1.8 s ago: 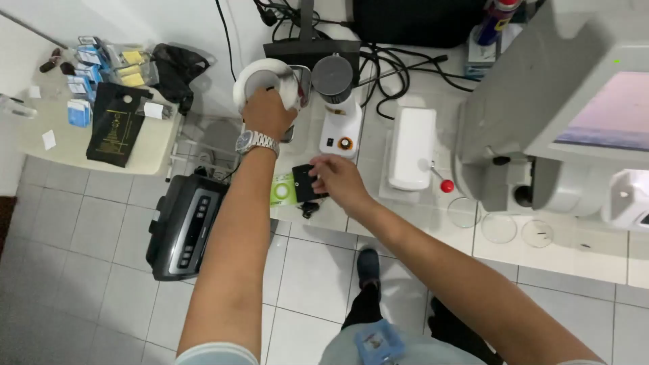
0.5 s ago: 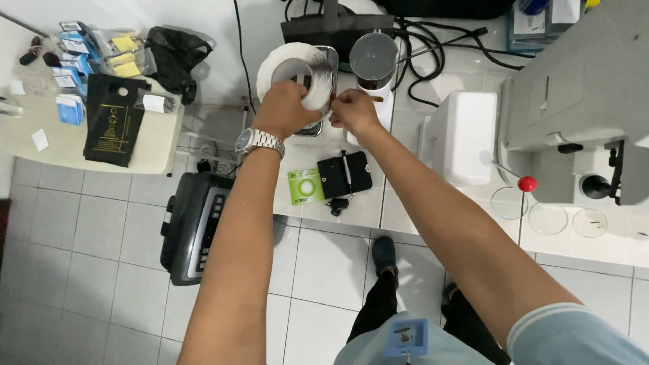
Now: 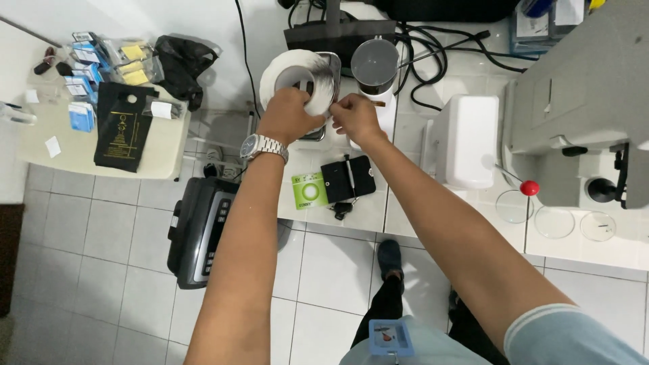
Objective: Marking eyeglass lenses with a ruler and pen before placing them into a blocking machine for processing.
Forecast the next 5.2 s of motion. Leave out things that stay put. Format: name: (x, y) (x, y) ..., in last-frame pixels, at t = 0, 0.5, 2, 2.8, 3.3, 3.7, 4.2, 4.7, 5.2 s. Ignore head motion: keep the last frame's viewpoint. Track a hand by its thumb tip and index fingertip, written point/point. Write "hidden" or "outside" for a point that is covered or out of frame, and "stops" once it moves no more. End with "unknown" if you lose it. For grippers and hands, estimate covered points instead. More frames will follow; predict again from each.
small lens blocking cup: hidden (378, 205) outside outside outside outside outside outside outside
left hand: (325, 117)/(307, 114) (358, 150)/(349, 142) outside outside outside outside outside outside outside
right hand: (334, 109)/(335, 110) (386, 207)/(389, 216) outside outside outside outside outside outside outside

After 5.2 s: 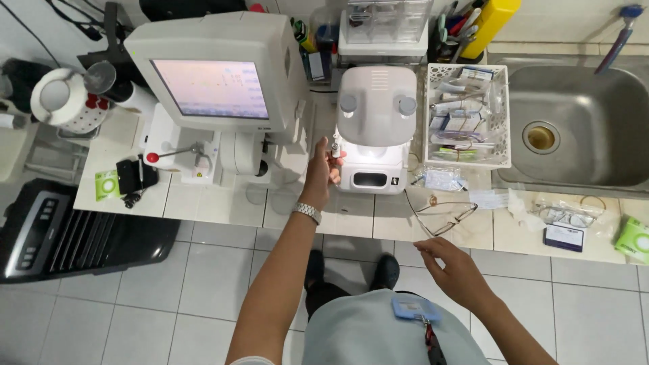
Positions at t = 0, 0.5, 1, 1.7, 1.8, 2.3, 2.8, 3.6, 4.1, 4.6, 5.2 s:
small lens blocking cup: (336, 154) (339, 156) (334, 155) (322, 179) (320, 186) (328, 181) (331, 179) (330, 170) (319, 160) (340, 153) hidden
left hand: (324, 138)/(345, 154) (334, 141)/(340, 167) (335, 158)/(336, 155) (318, 180)/(324, 184) (316, 187)/(322, 192) (328, 177)/(325, 181) (329, 175)/(330, 172) (325, 167)/(330, 163) (314, 158)/(317, 156) (340, 144)/(344, 154) (341, 151)/(343, 157)
right hand: (424, 255)/(414, 247) (439, 267)/(428, 261) (431, 252)/(423, 246) (366, 120)/(365, 105) (346, 108)/(360, 91) (344, 110)/(343, 98) (347, 114)/(342, 102) (347, 119)/(338, 105) (337, 113)/(345, 97) (366, 164)/(360, 172) (348, 158)/(346, 166)

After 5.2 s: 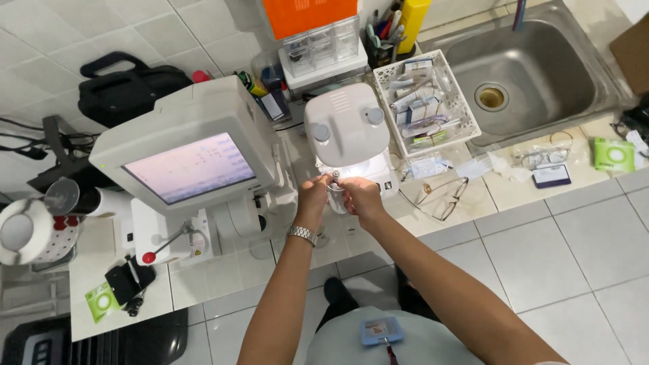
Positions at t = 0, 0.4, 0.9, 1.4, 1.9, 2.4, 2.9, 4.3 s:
small lens blocking cup: hidden hidden hidden hidden hidden hidden (461, 181) (580, 145)
round lens with attached block: (336, 186) (342, 205) (447, 273) (404, 228) (405, 221) stops
brown eyeglass frame: (446, 199) (446, 199) (446, 199) (446, 199) (446, 199) (446, 199) (507, 198) (526, 155)
left hand: (330, 177)/(334, 182) (332, 200)/(339, 204) (373, 235)/(367, 223) (373, 238)/(371, 225) (445, 223)/(440, 202) (489, 215)/(459, 176) (517, 208)/(513, 194) (575, 174)/(553, 152)
right hand: (339, 181)/(340, 189) (348, 205)/(349, 211) (450, 277)/(450, 278) (409, 224)/(409, 227) (448, 222)/(441, 229) (518, 216)/(516, 210) (600, 173)/(596, 156) (576, 151)/(564, 144)

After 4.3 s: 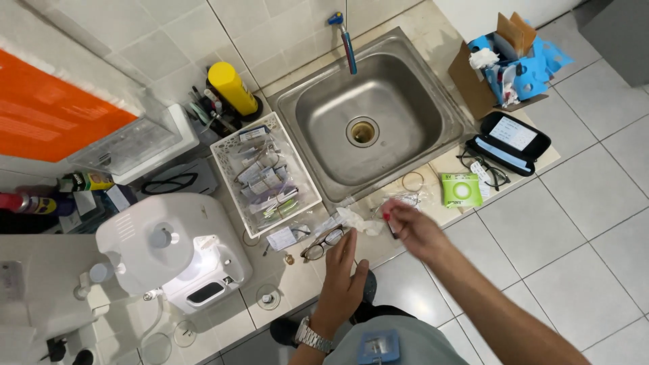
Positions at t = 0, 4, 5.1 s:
small clear lens with pen marks: (186, 333) (186, 333) (194, 273)
round clear lens blank: (185, 334) (185, 334) (212, 328)
left hand: (365, 263)/(355, 232) outside (225, 331)/(203, 322)

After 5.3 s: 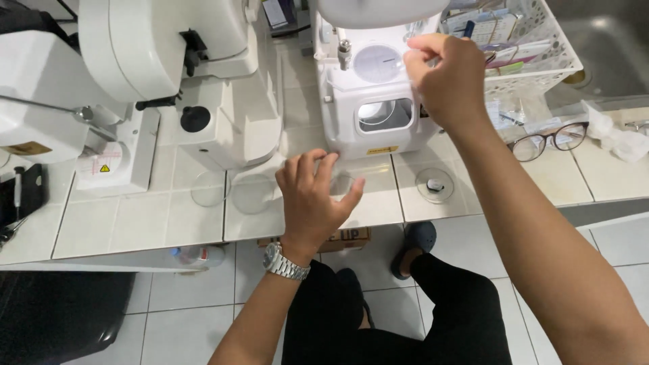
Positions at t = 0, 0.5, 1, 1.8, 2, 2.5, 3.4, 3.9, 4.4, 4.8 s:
left hand: (360, 181)/(336, 163) (349, 83)/(359, 62) (346, 82)/(362, 62) (346, 85)/(361, 62) (344, 84)/(360, 64) (345, 84)/(361, 72) (345, 84)/(361, 72) (346, 83)/(359, 67) (345, 84)/(360, 75) (345, 86)/(355, 66)
right hand: (410, 57)/(410, 46) (418, 68)/(408, 57) (416, 70)/(400, 62) (416, 71)/(400, 63) (429, 66)/(415, 49) (440, 77)/(439, 99) (439, 85)/(434, 84) (439, 87)/(435, 82) (446, 81)/(441, 74) (476, 63)/(467, 60)

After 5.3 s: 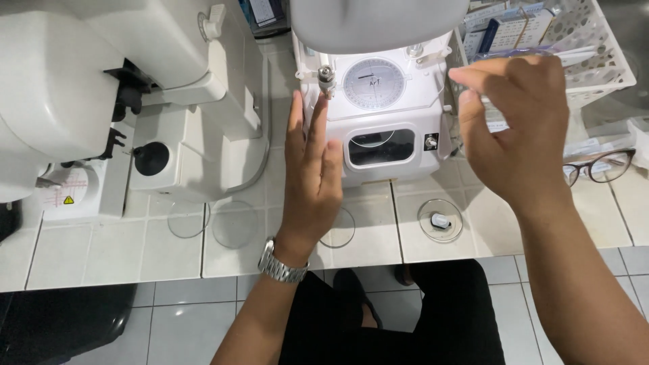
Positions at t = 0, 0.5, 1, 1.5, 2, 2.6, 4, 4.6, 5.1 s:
small clear lens with pen marks: (372, 81) (382, 167) (389, 232) (386, 230) stops
round clear lens blank: (335, 227) (335, 227) (338, 233) (361, 225) (383, 212) (401, 173) (376, 86) stops
left hand: (333, 147)/(324, 104) (313, 246)/(287, 216) (355, 252)/(319, 223) (377, 254)/(335, 222) (357, 225)/(355, 218) (367, 200)/(368, 185) (331, 128)/(345, 92) stops
right hand: (476, 94)/(453, 81) (359, 137)/(348, 111) (378, 231)/(365, 230) (380, 236)/(372, 203) (404, 247)/(413, 191) (386, 194)/(406, 142) (420, 100)/(405, 80) stops

